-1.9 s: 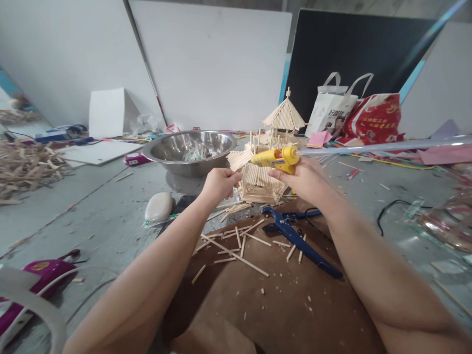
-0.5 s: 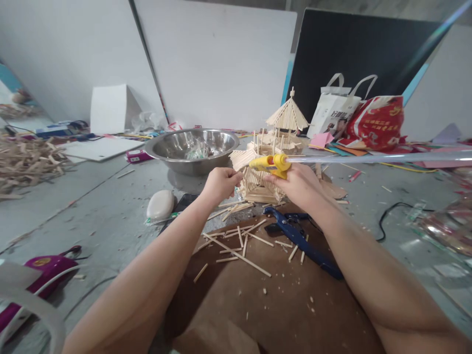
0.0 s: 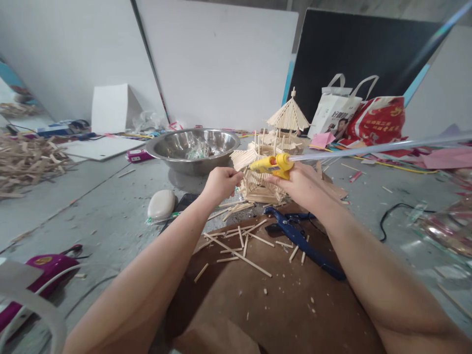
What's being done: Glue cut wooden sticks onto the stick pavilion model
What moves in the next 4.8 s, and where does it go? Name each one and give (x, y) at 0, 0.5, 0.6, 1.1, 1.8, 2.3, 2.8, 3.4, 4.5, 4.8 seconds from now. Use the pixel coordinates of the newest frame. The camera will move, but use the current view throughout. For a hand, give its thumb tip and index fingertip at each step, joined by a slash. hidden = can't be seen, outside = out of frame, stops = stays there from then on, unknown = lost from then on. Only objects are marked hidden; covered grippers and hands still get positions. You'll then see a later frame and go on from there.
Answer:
yellow hot glue gun: (275, 165) (273, 167) (273, 167) (275, 166) (278, 163) (278, 163) (291, 153) (298, 149) stops
short wooden stick: (244, 170) (244, 171) (244, 171) (244, 170) (244, 169) (245, 169) (237, 177) hidden (244, 176) (243, 174)
left hand: (244, 175)/(240, 186) (244, 175)/(240, 186) (244, 175)/(240, 186) (244, 175)/(241, 186) (246, 174)/(242, 186) (245, 174)/(242, 186) (236, 184)/(233, 192) (216, 237)/(214, 241) (245, 181)/(246, 183) (244, 174)/(241, 182)
right hand: (267, 177)/(273, 169) (266, 181)/(272, 175) (267, 181)/(272, 177) (268, 180)/(273, 174) (268, 175)/(274, 169) (269, 175)/(275, 169) (280, 167)/(284, 159) (286, 164)/(292, 159) (289, 161)/(294, 156) (286, 163)/(292, 155)

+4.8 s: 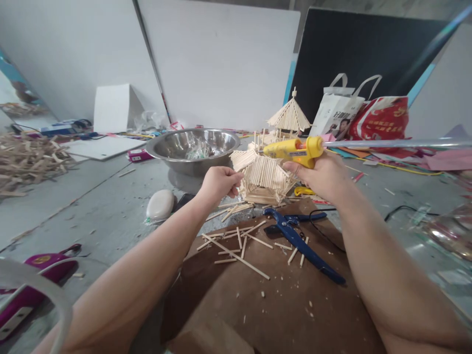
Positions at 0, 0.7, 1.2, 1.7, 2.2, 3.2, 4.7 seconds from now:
yellow hot glue gun: (298, 150) (296, 151) (297, 150) (302, 149) (307, 152) (338, 187) (342, 194)
left hand: (243, 175)/(240, 183) (245, 175)/(243, 179) (242, 177)/(239, 181) (254, 204)/(250, 208) (283, 265)/(286, 268) (269, 258)/(279, 251) (251, 234)/(254, 234)
right hand: (285, 164)/(292, 156) (284, 165)/(291, 156) (286, 165)/(290, 156) (290, 163)/(295, 155) (295, 164)/(300, 156) (329, 184)/(333, 192) (336, 190)/(337, 199)

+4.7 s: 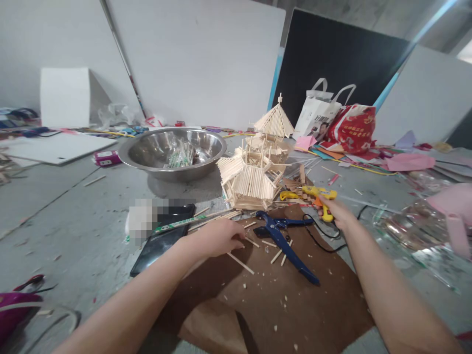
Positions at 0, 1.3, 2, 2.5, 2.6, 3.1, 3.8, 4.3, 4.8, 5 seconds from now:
green and clear chopstick wrapper: (171, 226) (190, 258) (202, 293) (292, 298) stops
long wooden chopstick: hidden (224, 220) (255, 218) (260, 247) stops
left hand: (242, 246)/(244, 245) (225, 227)/(224, 232) (212, 243)/(232, 228) (231, 200)/(234, 203) (228, 199)/(231, 197) (232, 198)/(232, 193) (232, 195)/(233, 189) stops
right hand: (317, 196)/(317, 203) (311, 190)/(309, 190) (287, 170)/(281, 179) (237, 196)/(230, 202) (236, 199)/(230, 201) (234, 204)/(231, 213) stops

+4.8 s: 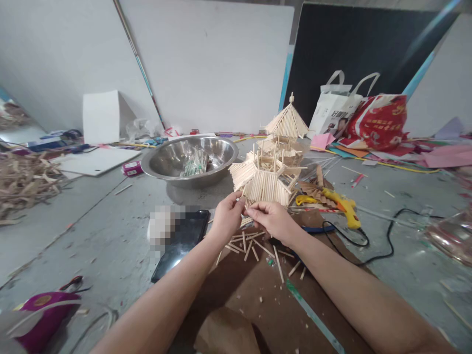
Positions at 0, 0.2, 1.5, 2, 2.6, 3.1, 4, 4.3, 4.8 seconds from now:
blue pipe cutter: (295, 246) (295, 246) (295, 246) (301, 247) (338, 227) (304, 195) (280, 216) (275, 223) (274, 223)
cut wooden stick: (243, 194) (244, 193) (240, 198) (247, 203) (263, 210) (261, 211) (258, 209) (263, 211) (263, 212)
left hand: (247, 199)/(248, 198) (247, 200)/(248, 198) (242, 205)/(244, 208) (249, 210)/(249, 222) (264, 219)/(268, 223) (265, 220)/(267, 232) (257, 217)/(257, 230) (262, 220)/(259, 237) (263, 220)/(260, 235)
right hand: (247, 211)/(248, 219) (247, 211)/(248, 219) (314, 249)/(312, 245) (318, 266)/(306, 247) (360, 264)/(349, 251) (301, 246)/(285, 213) (288, 237)/(281, 209) (289, 242)/(277, 213) (286, 243)/(276, 219)

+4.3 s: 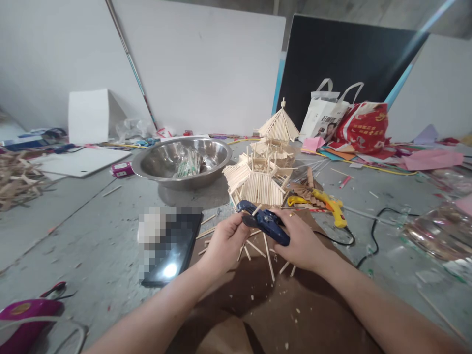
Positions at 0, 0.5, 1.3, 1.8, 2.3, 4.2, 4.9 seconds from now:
blue pipe cutter: (267, 223) (266, 224) (265, 225) (267, 227) (267, 224) (319, 247) (315, 250)
cut wooden stick: (254, 211) (255, 213) (257, 213) (258, 216) (257, 211) (289, 238) (287, 238)
left hand: (254, 221)/(250, 237) (254, 221)/(252, 235) (253, 224)/(256, 230) (255, 225)/(252, 237) (252, 222)/(255, 225) (272, 259)/(276, 245) (258, 266)/(273, 244)
right hand: (280, 241)/(268, 214) (277, 243)/(268, 219) (273, 244)/(268, 229) (277, 245)/(267, 223) (275, 241)/(269, 226) (312, 250)/(323, 266) (307, 237)/(325, 266)

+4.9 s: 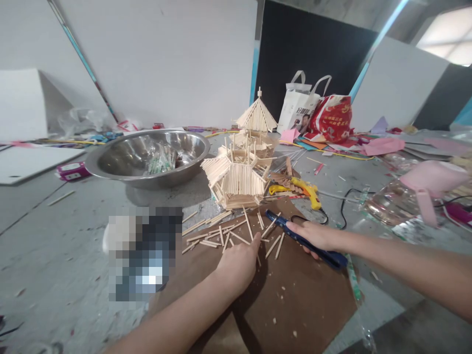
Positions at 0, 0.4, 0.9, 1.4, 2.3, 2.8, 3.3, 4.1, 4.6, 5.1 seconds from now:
blue pipe cutter: (295, 234) (295, 235) (295, 234) (283, 228) (273, 234) (275, 245) stops
cut wooden stick: (270, 227) (270, 227) (268, 226) (265, 216) (251, 216) (251, 223) (240, 223) (228, 188) (217, 193) (217, 196)
left hand: (244, 258)/(257, 234) (244, 258)/(257, 235) (251, 250)/(257, 237) (256, 231)/(263, 226) (241, 226)/(247, 226) (240, 230)/(248, 229) (234, 224)/(238, 224) (234, 195)/(230, 200) (218, 195)/(214, 201) (217, 201)/(216, 208)
right hand: (288, 223)/(304, 247) (287, 223)/(305, 248) (288, 224)/(301, 249) (297, 252)/(272, 226) (270, 246)/(270, 213) (257, 220)/(260, 225) (256, 214)/(255, 219) (254, 206)/(253, 217) (305, 193)/(311, 199) unknown

